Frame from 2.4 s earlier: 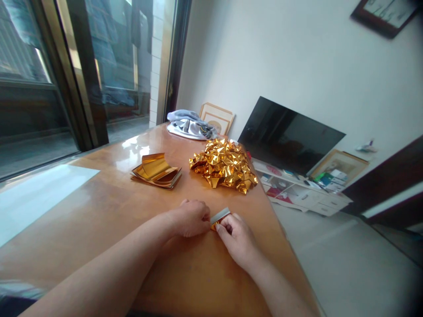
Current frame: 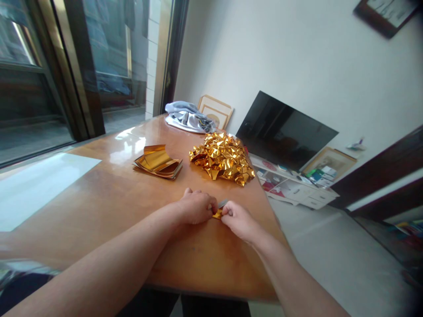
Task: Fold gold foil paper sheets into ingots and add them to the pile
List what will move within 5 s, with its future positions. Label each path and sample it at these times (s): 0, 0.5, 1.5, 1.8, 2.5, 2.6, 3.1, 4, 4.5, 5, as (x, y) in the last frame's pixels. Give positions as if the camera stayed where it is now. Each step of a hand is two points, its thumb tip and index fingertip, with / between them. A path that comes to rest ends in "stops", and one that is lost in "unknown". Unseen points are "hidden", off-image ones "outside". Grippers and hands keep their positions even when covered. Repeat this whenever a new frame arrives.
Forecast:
gold foil paper sheet: (219, 210) (217, 211) (216, 210) (216, 210) (223, 210) (222, 210) (223, 211) (231, 213) stops
left hand: (210, 212)/(215, 214) (209, 214)/(216, 216) (207, 216)/(217, 216) (207, 215)/(216, 217) (211, 212)/(213, 212) (211, 211)/(212, 207) (212, 209)/(211, 209) (219, 220)/(228, 214) (221, 221)/(226, 224) (223, 221)/(225, 223)
right hand: (224, 219)/(224, 217) (221, 220)/(224, 220) (214, 217)/(222, 222) (213, 218)/(220, 222) (238, 203)/(238, 206) (237, 202)/(236, 202) (234, 203)/(233, 202) (235, 213)/(238, 211) (246, 220)/(244, 218) (239, 229)/(237, 227)

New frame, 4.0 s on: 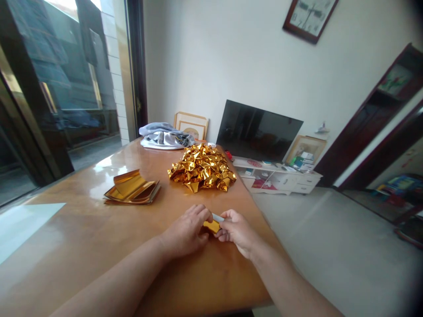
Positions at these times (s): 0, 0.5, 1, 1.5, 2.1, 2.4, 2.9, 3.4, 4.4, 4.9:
left hand: (203, 234)/(210, 226) (205, 235)/(210, 236) (207, 234)/(209, 236) (205, 230)/(209, 229) (204, 231)/(210, 227) (204, 230)/(209, 227) (209, 226)/(211, 230) (210, 228)/(214, 233) (206, 230)/(212, 234) (203, 230)/(211, 235)
right hand: (217, 222)/(221, 220) (230, 227)/(228, 225) (225, 238)/(222, 236) (222, 231)/(225, 235) (223, 231)/(224, 235) (223, 230)/(224, 234) (223, 231)/(224, 234) (226, 231)/(226, 231) (219, 232)/(220, 233) (215, 233)/(222, 238)

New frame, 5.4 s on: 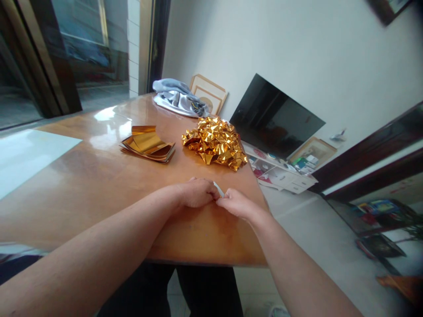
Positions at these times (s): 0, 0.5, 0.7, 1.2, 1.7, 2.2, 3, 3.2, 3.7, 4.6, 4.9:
left hand: (211, 199)/(218, 204) (206, 186)/(211, 185) (208, 189)/(211, 190) (214, 196)/(210, 194) (214, 195)/(212, 195) (216, 194)/(213, 195) (218, 196)/(213, 196) (218, 196)/(214, 195) (217, 196)/(214, 195) (214, 189)/(216, 180) (221, 182)/(208, 185)
right hand: (217, 203)/(223, 208) (216, 201)/(221, 204) (217, 201)/(224, 207) (225, 202)/(225, 202) (228, 198)/(228, 199) (222, 200)/(227, 202) (221, 195)/(225, 199) (224, 196)/(226, 198) (225, 199)/(224, 200) (222, 202)/(221, 206) (222, 203)/(220, 205)

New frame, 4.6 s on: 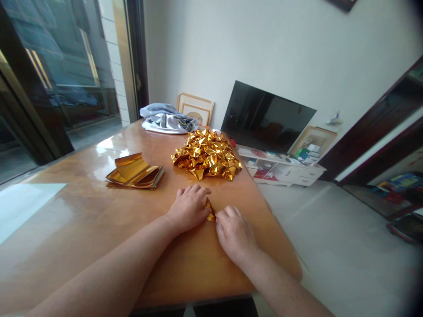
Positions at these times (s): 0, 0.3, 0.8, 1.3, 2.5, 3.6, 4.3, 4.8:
gold foil paper sheet: (211, 211) (210, 213) (215, 206) (235, 202) hidden hidden hidden hidden
left hand: (208, 207)/(210, 197) (213, 199)/(203, 203) (220, 203)/(215, 201) (239, 196)/(230, 190) unknown
right hand: (220, 220)/(219, 224) (219, 221)/(217, 224) (223, 218)/(219, 216) (251, 206)/(237, 203) unknown

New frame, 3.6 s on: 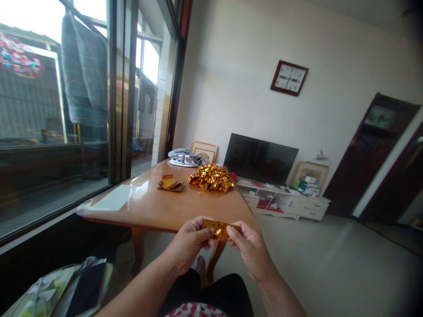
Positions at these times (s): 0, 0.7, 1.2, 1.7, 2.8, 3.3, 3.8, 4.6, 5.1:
gold foil paper sheet: (219, 231) (221, 230) (221, 232) (220, 233) (221, 242) (223, 240) (226, 238) (223, 237) (223, 236)
left hand: (218, 231)/(219, 228) (216, 227)/(220, 227) (215, 223)/(218, 233) (210, 222)/(217, 229) (223, 235)/(221, 240) (223, 233)/(222, 238) (224, 233)/(222, 237) (222, 231)/(221, 236) (221, 231)/(220, 236)
right hand: (231, 228)/(227, 234) (233, 227)/(229, 233) (234, 229)/(230, 236) (233, 230)/(230, 237) (230, 236)/(229, 245) (234, 232)/(233, 239) (238, 230)/(232, 235) (229, 229)/(227, 232) (235, 229)/(232, 233)

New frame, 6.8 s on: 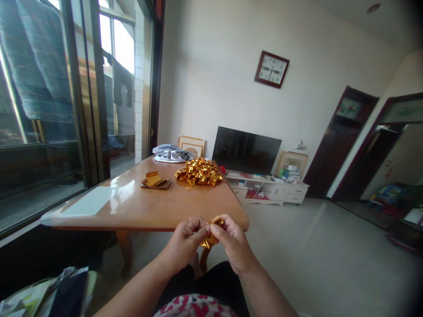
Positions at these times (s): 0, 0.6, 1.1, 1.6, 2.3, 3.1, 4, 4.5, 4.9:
gold foil paper sheet: (211, 235) (215, 238) (211, 235) (215, 232) (215, 229) (209, 226) (184, 227) (181, 227) (179, 231)
left hand: (214, 228)/(212, 235) (216, 232)/(214, 239) (210, 224)/(213, 235) (212, 229)/(210, 238) (202, 232)/(208, 232) (198, 217)/(201, 229) (168, 216)/(173, 227) (158, 217)/(170, 219) (168, 227)/(175, 227)
right hand: (217, 225)/(216, 226) (224, 219)/(224, 233) (216, 221)/(213, 229) (222, 218)/(217, 221) (223, 213)/(219, 216) (224, 215)/(218, 214) (199, 217)/(199, 217) (197, 219)/(198, 216) (191, 221)/(190, 220)

